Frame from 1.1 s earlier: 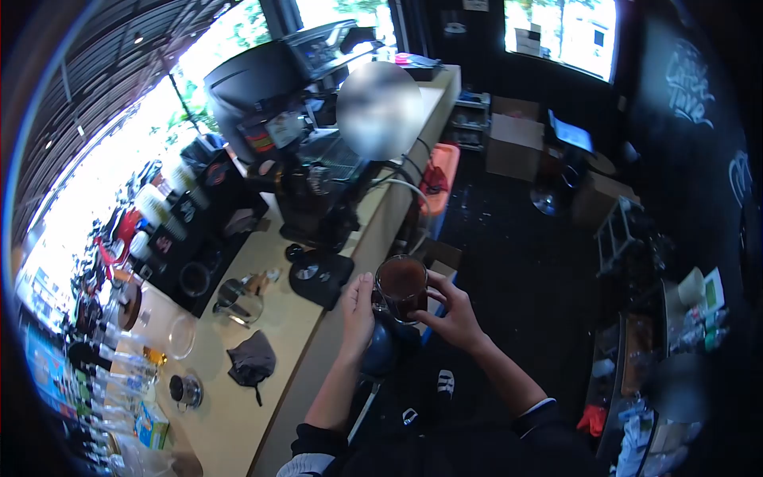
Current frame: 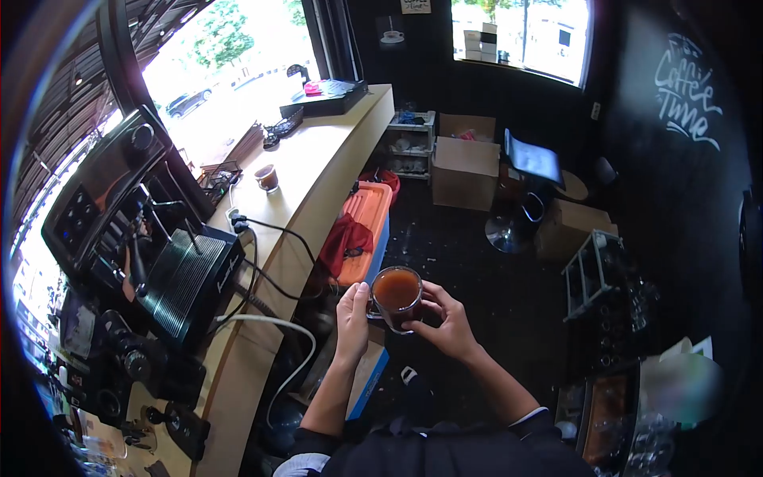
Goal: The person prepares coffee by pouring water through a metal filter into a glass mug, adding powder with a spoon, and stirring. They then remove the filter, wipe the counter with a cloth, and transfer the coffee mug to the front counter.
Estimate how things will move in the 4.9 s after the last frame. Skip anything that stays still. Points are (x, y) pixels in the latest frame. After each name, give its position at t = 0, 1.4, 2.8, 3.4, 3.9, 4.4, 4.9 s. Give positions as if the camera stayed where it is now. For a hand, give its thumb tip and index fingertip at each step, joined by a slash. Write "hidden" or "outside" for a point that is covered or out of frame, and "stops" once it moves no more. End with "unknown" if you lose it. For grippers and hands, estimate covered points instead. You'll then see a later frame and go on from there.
tall glass mug of coffee: (397, 298) (310, 154) (285, 160) stops
left hand: (361, 278)/(374, 294) (292, 149)/(300, 152) (272, 151)/(281, 156) (277, 154)/(278, 158) (327, 203)/(330, 209) (454, 337)/(458, 341) (487, 398)/(488, 398)
right hand: (405, 325)/(414, 279) (324, 147)/(309, 137) (296, 159)/(281, 146) (296, 159)/(282, 145) (336, 178)/(341, 176) (411, 262)/(412, 258) (397, 338)/(396, 332)

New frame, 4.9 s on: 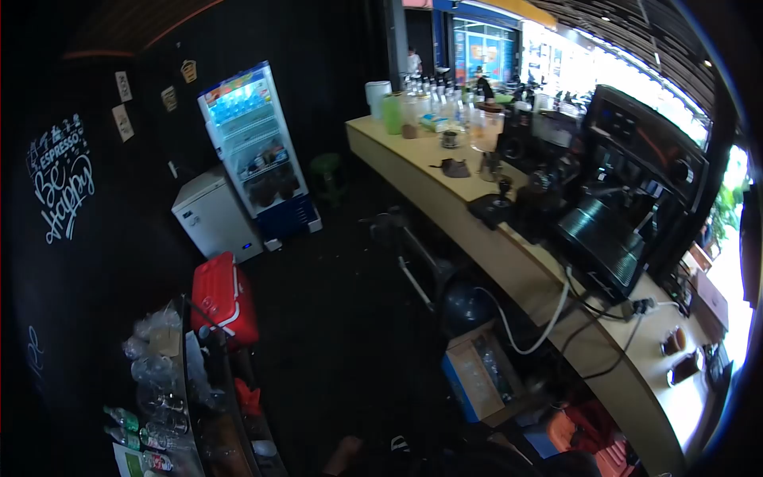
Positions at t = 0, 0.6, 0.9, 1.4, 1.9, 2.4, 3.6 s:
left hand: (365, 441)/(364, 442) (348, 377)/(350, 383) (338, 316)/(342, 324) (378, 188)/(380, 183) (408, 133)/(411, 133) (423, 126)/(425, 118) (433, 131)/(436, 125)
right hand: (479, 425)/(485, 429) (442, 361)/(451, 360) (417, 319)/(424, 323) (371, 191)/(363, 194) (409, 132)/(407, 135) (430, 122)/(436, 120) (440, 122)/(442, 121)

